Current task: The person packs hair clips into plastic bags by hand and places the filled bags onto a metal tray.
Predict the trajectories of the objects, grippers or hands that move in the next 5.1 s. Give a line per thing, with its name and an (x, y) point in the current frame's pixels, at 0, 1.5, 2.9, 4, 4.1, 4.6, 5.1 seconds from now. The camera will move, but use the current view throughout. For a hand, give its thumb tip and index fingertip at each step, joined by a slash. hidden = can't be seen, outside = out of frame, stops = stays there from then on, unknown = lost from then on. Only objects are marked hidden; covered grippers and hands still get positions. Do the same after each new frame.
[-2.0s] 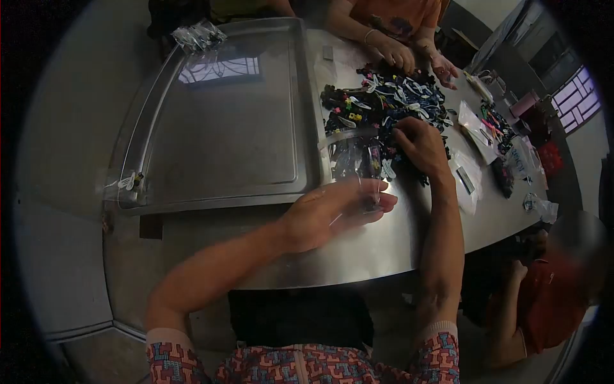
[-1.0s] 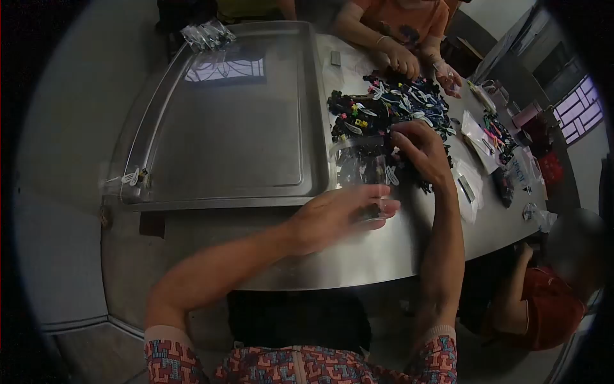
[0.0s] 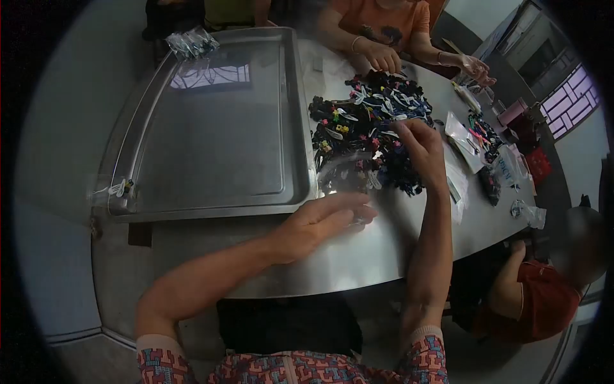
clear plastic bag of hair clips: (346, 187) (358, 196) (346, 190) (358, 197) (361, 198) (363, 202) (363, 204)
dark snap hair clip: hidden (405, 131) (423, 155) (382, 200) (373, 206) (363, 217) (368, 216)
left hand: (347, 212)/(368, 201) (353, 228)/(367, 205) (352, 226)/(364, 201) (354, 229)/(364, 202) (354, 230)/(363, 203) stops
right hand: (397, 128)/(391, 133) (408, 136)/(405, 133) (428, 163)/(423, 152) (395, 205)/(390, 195) (392, 210)/(389, 202) (381, 223)/(376, 216) (385, 224)/(382, 217)

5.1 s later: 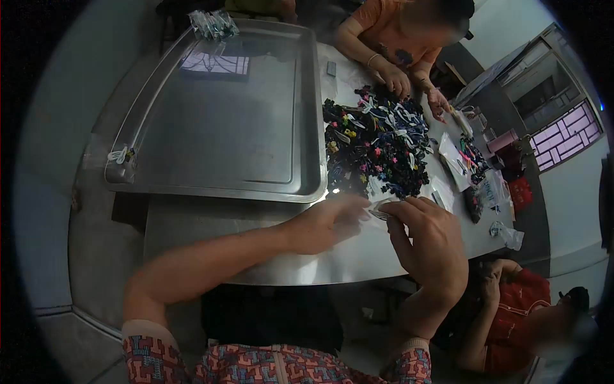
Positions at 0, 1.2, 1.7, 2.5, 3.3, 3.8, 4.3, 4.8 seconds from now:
clear plastic bag of hair clips: (365, 204) (370, 202) (366, 205) (214, 140) (134, 152) stops
left hand: (357, 231)/(366, 205) (358, 230)/(368, 205) (363, 224)/(373, 210) (192, 108)/(189, 105) (103, 139)/(97, 117) (216, 160)/(221, 135) (291, 217)/(305, 210) (285, 205)/(299, 205)
right hand: (393, 220)/(390, 214) (388, 214)/(399, 187) (371, 220)/(371, 199) (362, 131)/(352, 139) (353, 135)/(346, 146) (354, 137)/(350, 144) (350, 138)/(352, 144) (343, 141)/(345, 146)

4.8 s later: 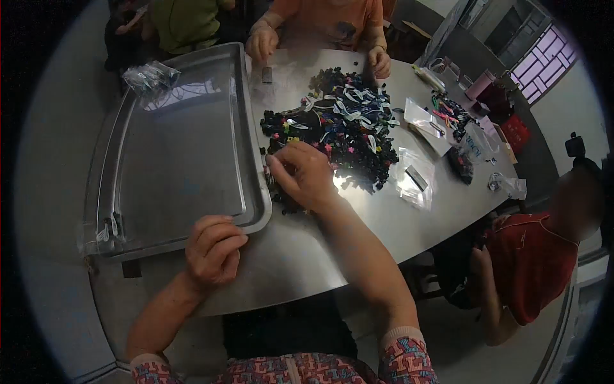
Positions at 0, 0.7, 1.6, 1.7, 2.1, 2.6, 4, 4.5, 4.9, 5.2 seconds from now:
small clear plastic bag: hidden hidden (413, 177) (413, 178) (436, 170) (316, 226) (309, 234) (310, 242) (309, 238) (304, 238)
left hand: (234, 242)/(240, 241) (274, 235)/(282, 225) (294, 250)/(301, 248) (294, 247)/(301, 245) (310, 248)/(319, 229) (303, 247)/(312, 240) (294, 245)/(302, 212) (293, 235)/(293, 225) (294, 237)/(293, 227) (297, 249)/(292, 217)
right hand: (273, 160)/(278, 163) (410, 173)/(412, 170) (413, 184)/(413, 180) (421, 178)/(416, 178) (446, 167)/(431, 165) (348, 216)/(323, 221) (337, 247)/(337, 244) (333, 260)/(342, 252) (327, 254)/(330, 252) (329, 251)/(326, 250)

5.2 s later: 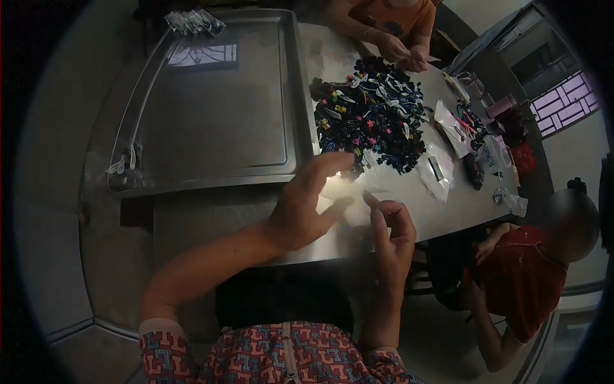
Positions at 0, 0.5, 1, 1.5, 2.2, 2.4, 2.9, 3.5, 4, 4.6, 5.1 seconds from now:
small clear plastic bag: (353, 195) (345, 216) (347, 214) (349, 207) (351, 210) (348, 208) (344, 208) (354, 193) (370, 160) (366, 161) (361, 161)
black flower hair clip: hidden hidden hidden hidden hidden hidden hidden hidden hidden (397, 146) (390, 163)
left hand: (349, 202)/(353, 170) (338, 208)/(352, 179) (342, 205)/(356, 174) (339, 202)/(354, 178) (346, 203)/(358, 179) (344, 204)/(356, 184) (337, 203)/(354, 184) (338, 201)/(356, 178) (356, 169)/(360, 136) (361, 167)/(357, 135) (354, 168)/(355, 134)
right hand: (375, 210)/(372, 210) (341, 229)/(344, 210) (348, 228)/(349, 213) (344, 222)/(342, 206) (339, 231)/(347, 199) (336, 237)/(333, 208) (333, 236)/(341, 202) (383, 243)/(378, 214) (386, 148)/(389, 139) (398, 144)/(396, 143) (395, 171)/(398, 164)

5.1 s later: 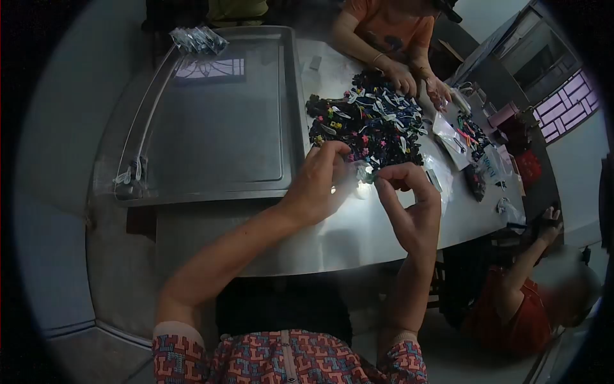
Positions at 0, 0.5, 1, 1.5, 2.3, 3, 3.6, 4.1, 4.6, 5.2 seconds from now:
small clear plastic bag: (351, 176) (346, 180) (347, 180) (348, 180) (349, 182) (347, 180) (350, 186) (357, 184) stops
black flower hair clip: (376, 178) (348, 172) (363, 178) (361, 183) (376, 186) hidden hidden hidden hidden hidden
left hand: (345, 183)/(345, 150) (343, 189)/(348, 151) (342, 183)/(345, 150) (342, 183)/(345, 151) (342, 184)/(346, 152) (342, 189)/(349, 154) (351, 200)/(360, 165) (352, 212)/(369, 167) stops
right hand: (381, 185)/(384, 178) (356, 182)/(358, 173) (368, 183)/(371, 176) (363, 191)/(366, 184) (375, 194)/(378, 180) (363, 194)/(356, 178) (363, 205)/(362, 195) (361, 213)/(362, 195) (355, 210)/(351, 195) (363, 215)/(361, 203)

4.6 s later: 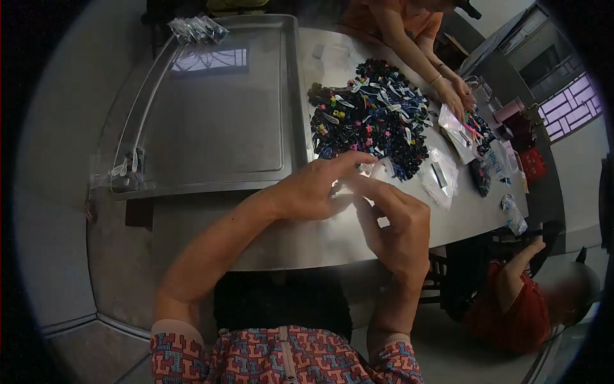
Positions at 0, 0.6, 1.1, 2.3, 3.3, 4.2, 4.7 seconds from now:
small clear plastic bag: (363, 180) (362, 178) (336, 137) (325, 143) (321, 142) (331, 136) (333, 136)
small dark hair clip: hidden hidden hidden (354, 146) (368, 126) (343, 124) (339, 129)
left hand: (354, 204)/(373, 160) (354, 204)/(373, 161) (343, 159)/(347, 106) (327, 160)/(329, 115) (328, 164)/(331, 119) (328, 166)/(333, 120) (332, 170)/(337, 123)
right hand: (358, 203)/(354, 188) (367, 210)/(364, 196) (361, 133)/(359, 125) (361, 149)/(359, 146) (375, 138)/(375, 132) (358, 141)/(357, 126) (351, 131)/(351, 115)

